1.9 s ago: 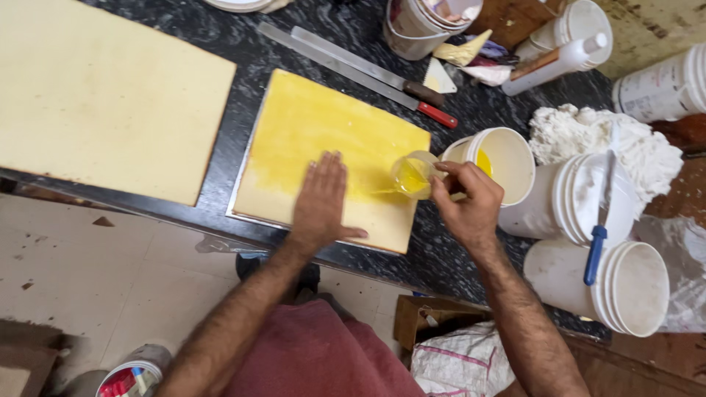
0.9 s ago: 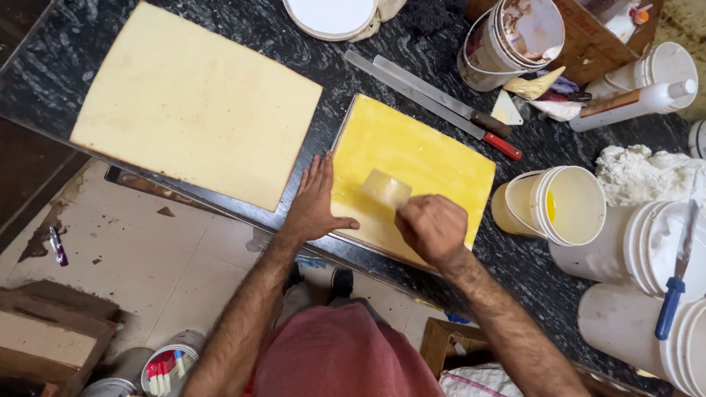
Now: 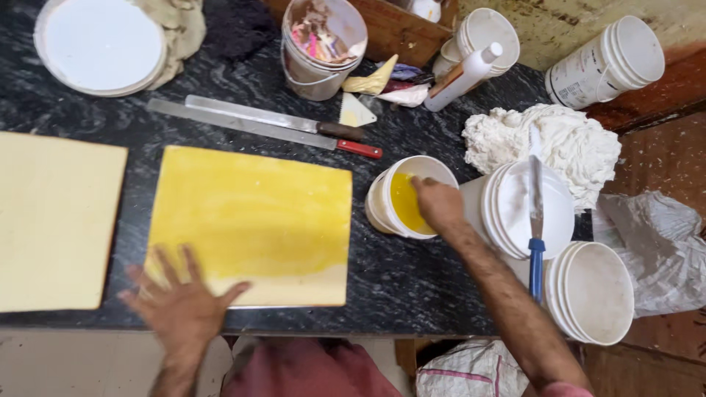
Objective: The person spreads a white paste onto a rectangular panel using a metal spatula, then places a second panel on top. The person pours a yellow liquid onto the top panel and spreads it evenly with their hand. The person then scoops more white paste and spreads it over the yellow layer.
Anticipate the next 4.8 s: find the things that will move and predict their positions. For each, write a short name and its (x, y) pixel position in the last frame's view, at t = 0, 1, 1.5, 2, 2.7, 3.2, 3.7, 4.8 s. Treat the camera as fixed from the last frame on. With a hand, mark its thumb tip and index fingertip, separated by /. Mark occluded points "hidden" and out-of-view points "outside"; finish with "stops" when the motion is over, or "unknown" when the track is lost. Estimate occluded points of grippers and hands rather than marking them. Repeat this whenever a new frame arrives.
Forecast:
small clear plastic measuring cup: (410, 196) (429, 192) (271, 263) (190, 267) (364, 257) (332, 267) (201, 274) (355, 265)
left hand: (251, 285)/(192, 242) (274, 309)/(230, 260) (214, 321)/(155, 258) (216, 322)/(147, 256) (377, 313)/(305, 285) (335, 289)/(254, 302) (240, 281)/(149, 305) (375, 278)/(302, 291)
right hand: (421, 194)/(414, 183) (445, 193)/(437, 173) (287, 254)/(281, 237) (203, 259)/(201, 240) (381, 252)/(375, 232) (346, 261)/(340, 241) (214, 268)/(207, 247) (375, 260)/(368, 243)

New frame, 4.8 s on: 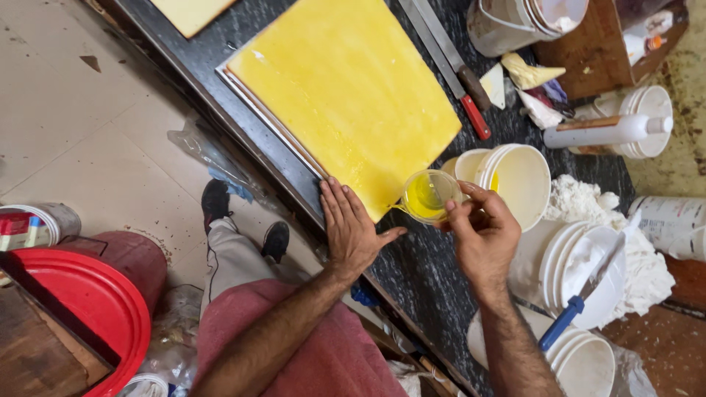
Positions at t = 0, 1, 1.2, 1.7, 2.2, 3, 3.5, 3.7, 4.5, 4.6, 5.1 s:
small clear plastic measuring cup: (429, 195) (322, 46) (376, 96) (419, 194) (459, 183) (428, 7) (509, 167) (477, 192) (471, 187) (473, 186) (439, 163)
left hand: (404, 233)/(344, 185) (284, 114)/(224, 34) (325, 173)/(300, 88) (350, 210)/(325, 132) (332, 182)/(345, 108) (342, 120)/(345, 42) (368, 130)/(388, 63) (397, 155)/(419, 84) (383, 179)/(393, 107) (377, 206)/(397, 141) (256, 107)/(257, 24)
right hand: (453, 205)/(458, 187) (345, 51)/(355, 35) (393, 107)/(408, 96) (432, 207)/(442, 203) (471, 197)/(482, 197) (425, 36)/(432, 34) (520, 178)/(524, 188) (486, 199)/(493, 194) (481, 197)/(481, 178) (489, 201)/(490, 181) (464, 176)/(469, 160)

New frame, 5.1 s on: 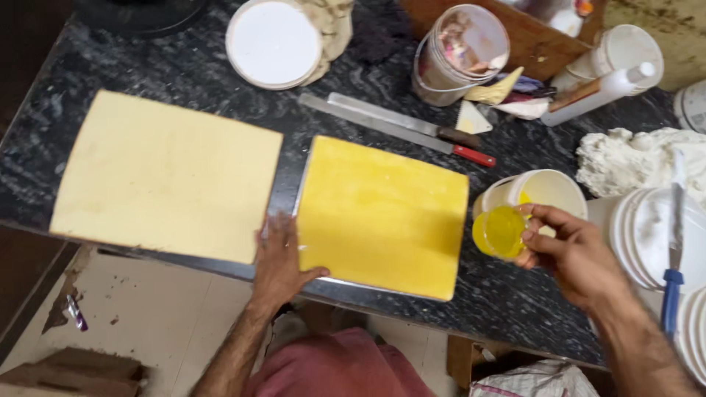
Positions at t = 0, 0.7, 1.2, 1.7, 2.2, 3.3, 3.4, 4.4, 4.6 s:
small clear plastic measuring cup: (501, 232) (379, 178) (420, 158) (444, 141) (490, 174) (545, 212) (544, 230) (353, 206) (349, 153)
left hand: (330, 273)/(291, 216) (333, 231)/(300, 171) (361, 218)/(335, 147) (370, 202)/(333, 135) (396, 261)/(375, 187) (413, 328)/(430, 246) (401, 325)/(413, 239) (333, 263)/(300, 196) (339, 224)/(306, 163)
right hand: (533, 237)/(524, 213) (405, 175)/(405, 159) (444, 160)/(446, 142) (470, 144)/(473, 127) (516, 180)/(521, 164) (571, 223)/(578, 209) (568, 241)/(575, 226) (370, 219)/(378, 203) (362, 165)/(368, 154)

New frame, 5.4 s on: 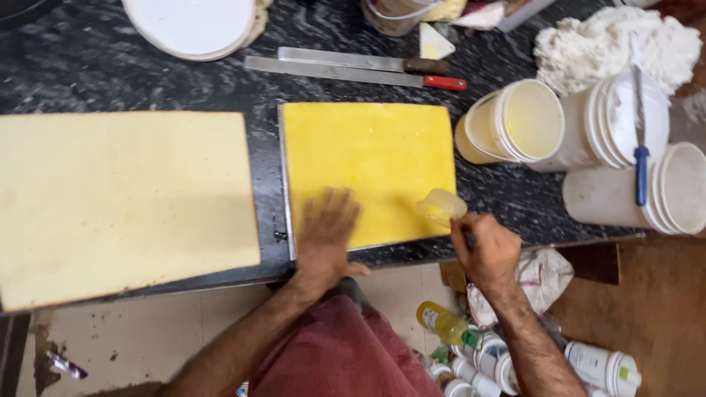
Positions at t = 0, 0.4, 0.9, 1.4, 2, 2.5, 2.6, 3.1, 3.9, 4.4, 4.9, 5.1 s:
small clear plastic measuring cup: (442, 207) (478, 200) (514, 111) (487, 123) (510, 128) (399, 105) (399, 89) (471, 144) (364, 79) (414, 75) (500, 87) (509, 129)
left hand: (371, 275)/(355, 199) (427, 296)/(425, 222) (346, 187)/(296, 152) (404, 208)/(366, 159) (428, 246)/(408, 185) (340, 187)/(278, 141) (336, 173)/(274, 125) (413, 247)/(387, 176) (333, 164)/(275, 113) (358, 157)/(297, 110) (446, 226)/(434, 159) (406, 244)/(388, 178)
right hand: (454, 219)/(465, 222) (479, 216)/(489, 223) (526, 111)/(534, 100) (484, 133)/(471, 124) (537, 125)/(525, 106) (425, 98)/(416, 83) (425, 85)/(417, 69) (495, 141)/(493, 119) (386, 76)/(383, 54) (437, 72)/(435, 55) (520, 87)/(523, 72) (528, 132)/(530, 116)

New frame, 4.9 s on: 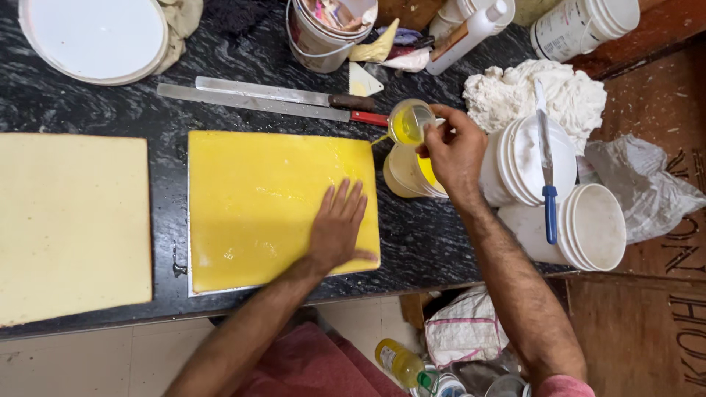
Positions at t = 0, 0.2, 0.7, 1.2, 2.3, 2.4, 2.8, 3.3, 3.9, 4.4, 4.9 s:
small clear plastic measuring cup: (410, 124) (424, 164) (350, 251) (336, 258) (306, 260) (259, 277) (275, 182) (419, 135) (448, 181) stops
left hand: (375, 263)/(362, 193) (331, 282)/(314, 212) (283, 293)/(220, 241) (322, 286)/(261, 240) (197, 259)/(141, 219) (245, 286)/(202, 233) (200, 276)/(146, 225) (106, 237)/(56, 220) (165, 219)/(100, 199) (359, 246)/(322, 198) (180, 220)/(126, 196)
right hand: (428, 123)/(430, 110) (439, 166)/(442, 151) (379, 243)/(382, 225) (367, 249)/(369, 234) (330, 246)/(336, 240) (294, 254)/(298, 256) (309, 178)/(318, 173) (436, 138)/(447, 142) (451, 169)/(452, 165) (456, 178)/(448, 168) (457, 184)/(449, 173)

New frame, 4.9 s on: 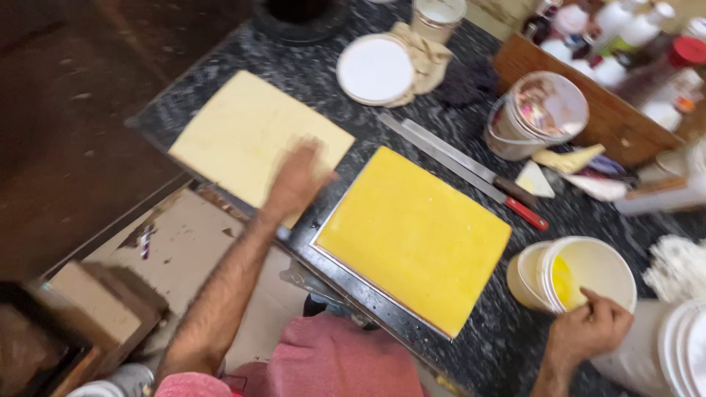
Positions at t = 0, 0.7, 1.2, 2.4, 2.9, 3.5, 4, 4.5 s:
small clear plastic measuring cup: (574, 289) outside stops
small white bucket of yellow syrup: (571, 278) (571, 278) (571, 278) (667, 226) outside stops
white bucket of white cream: (665, 347) (665, 347) (665, 347) (665, 347) outside outside outside outside
left hand: (335, 179)/(319, 146) (318, 173)/(299, 141) (379, 124)/(370, 113) (610, 199)/(600, 184) outside/(656, 251) (685, 370)/(658, 326) outside/(633, 349) outside/(638, 363)
right hand: (585, 312)/(581, 295) (534, 321)/(561, 310) outside outside outside outside outside outside

